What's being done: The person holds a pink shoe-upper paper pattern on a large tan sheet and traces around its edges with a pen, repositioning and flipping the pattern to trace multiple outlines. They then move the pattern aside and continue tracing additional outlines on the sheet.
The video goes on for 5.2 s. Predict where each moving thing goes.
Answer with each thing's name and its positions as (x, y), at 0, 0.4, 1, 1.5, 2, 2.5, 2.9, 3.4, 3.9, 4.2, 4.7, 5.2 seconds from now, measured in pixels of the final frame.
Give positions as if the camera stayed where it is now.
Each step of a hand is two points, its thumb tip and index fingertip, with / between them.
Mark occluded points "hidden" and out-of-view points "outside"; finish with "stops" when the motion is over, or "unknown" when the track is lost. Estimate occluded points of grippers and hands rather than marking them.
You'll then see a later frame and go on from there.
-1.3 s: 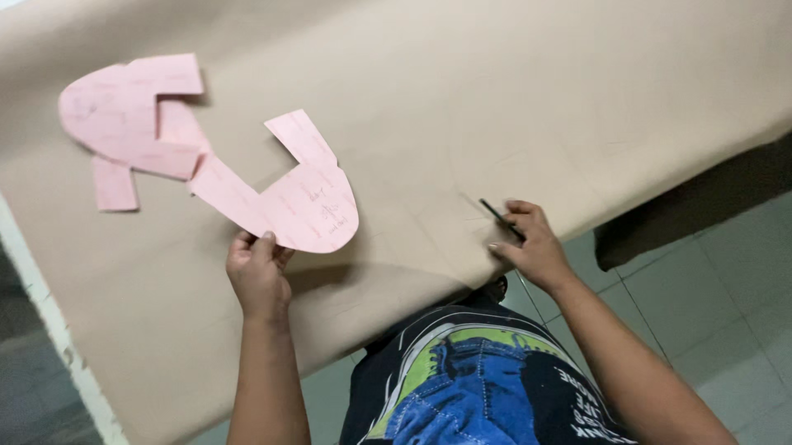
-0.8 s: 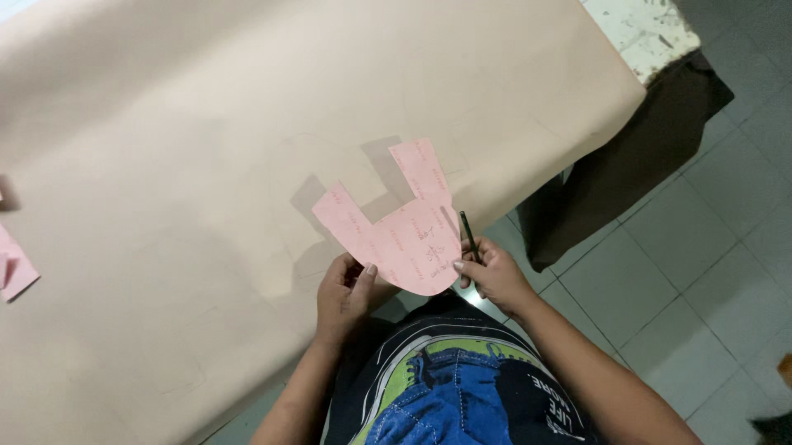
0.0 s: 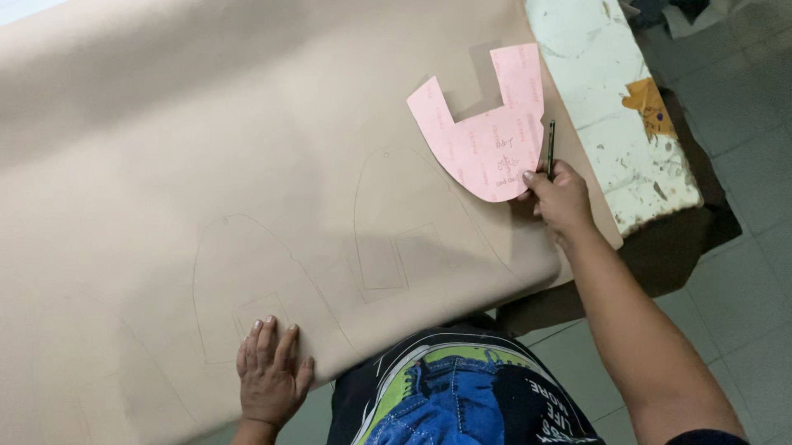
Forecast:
pink U-shaped shoe-upper paper pattern: (488, 138) (457, 127) (452, 131) (454, 134) (452, 135) (452, 134) (452, 135) (449, 134) stops
dark green pen: (551, 148) (510, 129) (495, 133) (505, 110) (505, 119) (509, 118) (506, 122) (500, 131) (510, 119) (546, 116) stops
left hand: (309, 360)/(292, 326) (345, 328)/(320, 310) (435, 194)/(396, 154) (442, 188)/(394, 149) (437, 185)/(397, 151) (442, 186)/(396, 150) (443, 186)/(395, 150) (441, 188)/(393, 151) (437, 189)/(405, 154) (439, 189)/(400, 152) (429, 186)/(388, 149) (436, 187)/(391, 148)
right hand: (524, 175)/(527, 174) (497, 155)/(506, 155) (490, 161)/(502, 161) (498, 144)/(510, 125) (502, 150)/(501, 117) (509, 145)/(499, 122) (504, 152)/(500, 122) (501, 148)/(498, 122) (522, 134)/(517, 122) (549, 126)/(553, 118) stops

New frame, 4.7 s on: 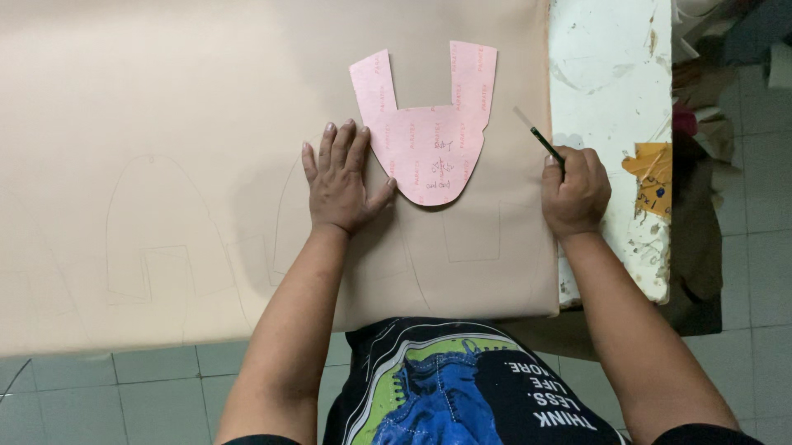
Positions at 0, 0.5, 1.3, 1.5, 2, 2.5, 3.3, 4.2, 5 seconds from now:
pink U-shaped shoe-upper paper pattern: (427, 133) (429, 131) (427, 133) (428, 133) (429, 132) (431, 133) (428, 135) outside (484, 24)
dark green pen: (547, 146) (548, 143) (547, 145) (549, 146) (550, 146) (561, 145) (562, 122) (586, 41) (568, 24)
left hand: (396, 183)/(363, 129) (401, 186)/(366, 129) (404, 189)/(379, 136) (405, 189)/(380, 137) (405, 186)/(381, 138) (406, 186)/(381, 137) (404, 187)/(379, 138) (401, 183)/(368, 132) (400, 180)/(370, 130)
right hand: (551, 160)/(556, 154) (551, 158)/(558, 153) (552, 159)/(560, 153) (551, 159)/(559, 154) (551, 159)/(560, 154) (562, 156)/(561, 151) (559, 145)/(562, 142) outside (548, 61)/(552, 35)

